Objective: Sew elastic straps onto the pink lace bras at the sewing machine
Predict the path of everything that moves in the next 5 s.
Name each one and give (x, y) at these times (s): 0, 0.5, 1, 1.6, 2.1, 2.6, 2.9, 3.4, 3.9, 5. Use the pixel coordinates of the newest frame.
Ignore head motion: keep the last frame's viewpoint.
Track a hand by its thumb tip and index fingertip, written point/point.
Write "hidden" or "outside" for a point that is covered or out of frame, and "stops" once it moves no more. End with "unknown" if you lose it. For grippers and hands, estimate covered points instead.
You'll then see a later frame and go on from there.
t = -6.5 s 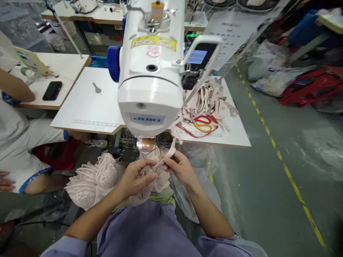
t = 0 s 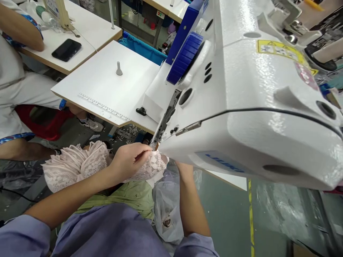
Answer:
pink lace bra: (150, 166) (146, 173) (154, 221) (145, 182) (144, 196) (142, 197) (143, 193) (141, 203) (143, 200) (141, 196)
pink elastic strap: hidden hidden (190, 200) (125, 153) (146, 187) (143, 187) (147, 178) (139, 189) (141, 185) (143, 182)
left hand: (147, 152)/(150, 155) (145, 159)/(138, 163) (143, 215)/(135, 217) (123, 157)/(123, 153) (144, 193)/(148, 184) (140, 187)/(138, 189) (135, 181)/(139, 178) (134, 186)/(138, 189) (138, 180)/(138, 183) (141, 177)/(142, 179)

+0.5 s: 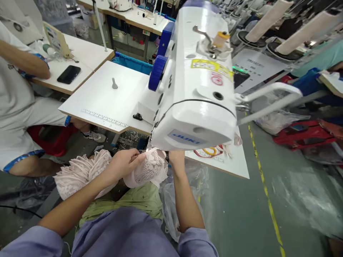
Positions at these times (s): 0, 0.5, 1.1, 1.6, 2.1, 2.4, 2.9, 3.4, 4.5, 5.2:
pink lace bra: (147, 170) (161, 216) (149, 181) (147, 191) (146, 192) (147, 188) (145, 196) (147, 194) (145, 191) (151, 189)
pink elastic strap: hidden (194, 194) (128, 156) (148, 182) (146, 183) (149, 175) (142, 184) (144, 181) (145, 178) (154, 177)
left hand: (144, 157)/(140, 162) (149, 211)/(143, 214) (126, 160)/(126, 157) (147, 187)/(151, 180) (144, 182)/(142, 185) (138, 178)/(142, 176) (138, 182)/(141, 184) (141, 177)/(141, 179) (143, 173)/(144, 176) (148, 180)/(149, 180)
right hand: (169, 141)/(168, 138) (221, 173)/(226, 185) (183, 173)/(185, 173) (150, 187)/(152, 184) (147, 185)/(145, 184) (151, 181)/(149, 181) (144, 191)/(140, 196) (145, 184)/(141, 187) (147, 182)/(143, 180) (153, 178)/(151, 181)

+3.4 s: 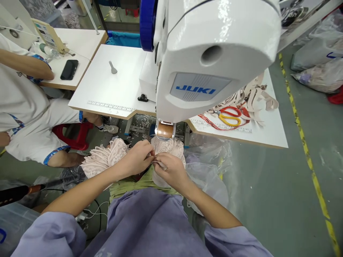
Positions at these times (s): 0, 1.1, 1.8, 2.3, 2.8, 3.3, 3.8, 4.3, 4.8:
pink lace bra: (161, 171) (158, 168) (163, 166) (163, 167) (164, 165) (167, 153) (164, 153) (169, 152) (175, 146)
pink elastic strap: (155, 160) (157, 157) (165, 155) (165, 157) (168, 150) (169, 131) (167, 131) hidden hidden
left hand: (152, 156)/(152, 159) (154, 152)/(156, 155) (158, 158)/(160, 157) (158, 157)/(162, 157) (162, 150)/(157, 155) (150, 137)/(161, 134) (151, 137)/(160, 134) (156, 139)/(165, 132) (156, 138)/(161, 136)
right hand: (157, 163)/(153, 166) (159, 160)/(155, 159) (165, 155)/(162, 159) (163, 160)/(161, 163) (167, 151)/(165, 152) (169, 130)/(174, 138) (171, 136)/(166, 130) (174, 136)/(172, 129) (174, 128)/(174, 130)

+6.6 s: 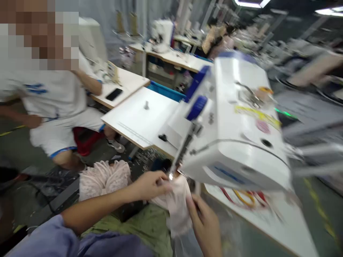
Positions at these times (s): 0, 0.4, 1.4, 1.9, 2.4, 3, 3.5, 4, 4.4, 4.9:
pink lace bra: (178, 203) (141, 206) (149, 215) (156, 213) (167, 216) (169, 214) (167, 216) (163, 212) (164, 211) (161, 210)
red and yellow scissors: (252, 192) (252, 192) (252, 192) (252, 192) (252, 192) (248, 181) (250, 227) (174, 207) (178, 212) (171, 209)
left hand: (172, 189)/(169, 185) (147, 186)/(144, 191) (153, 190)/(151, 197) (157, 189)/(155, 196) (165, 190)/(161, 194) (164, 186)/(156, 194) (162, 182)/(161, 191) (163, 185)/(165, 193) (161, 184)/(160, 192) (164, 184)/(161, 191)
right hand: (187, 200)/(183, 198) (151, 208)/(152, 188) (156, 192)/(153, 186) (160, 193)/(158, 188) (167, 192)/(164, 186) (245, 187)/(241, 174) (243, 232)/(251, 227) (170, 215)/(175, 204) (177, 219)/(178, 209) (167, 222)/(172, 204)

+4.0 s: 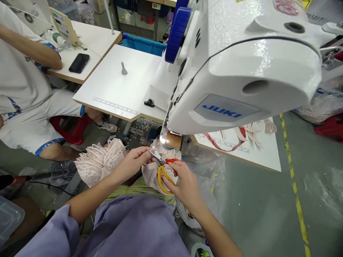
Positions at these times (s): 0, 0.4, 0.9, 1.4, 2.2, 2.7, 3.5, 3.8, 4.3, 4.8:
pink lace bra: (156, 175) (157, 174) (154, 173) (154, 173) (164, 175) (179, 178) (181, 151) stops
red and yellow scissors: (163, 168) (169, 171) (162, 170) (165, 170) (239, 138) stops
left hand: (153, 151)/(156, 158) (151, 151)/(151, 158) (153, 150)/(152, 157) (151, 148)/(150, 155) (157, 154)/(153, 158) (176, 150)/(169, 164) (169, 142)/(171, 137) (169, 142)/(170, 138) (166, 142)/(166, 138) (167, 144)/(167, 142)
right hand: (165, 175)/(168, 164) (171, 175)/(172, 167) (163, 180)/(165, 166) (166, 175)/(167, 166) (178, 169)/(175, 162) (185, 151)/(182, 153) (184, 129)/(180, 131) (183, 129)/(180, 132) (181, 130)/(178, 124) (181, 128)/(180, 131)

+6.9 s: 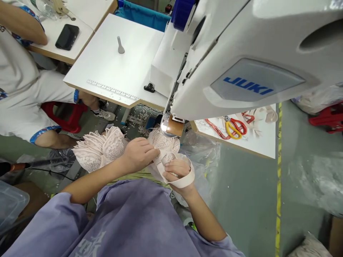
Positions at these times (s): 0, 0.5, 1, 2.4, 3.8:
pink lace bra: (166, 166) (157, 172) (145, 160) (160, 164) (171, 164)
pink elastic strap: (185, 181) (175, 159) (136, 117) hidden hidden
pink elastic strap: hidden hidden hidden (242, 106) (174, 145)
left hand: (156, 153)/(155, 155) (157, 167)/(148, 171) (134, 132)/(127, 139) (161, 143)/(153, 151) (169, 155)/(165, 157)
right hand: (164, 171)/(160, 176) (168, 165)/(166, 163) (171, 167)/(178, 172) (258, 90)/(253, 98) (178, 146)/(172, 147)

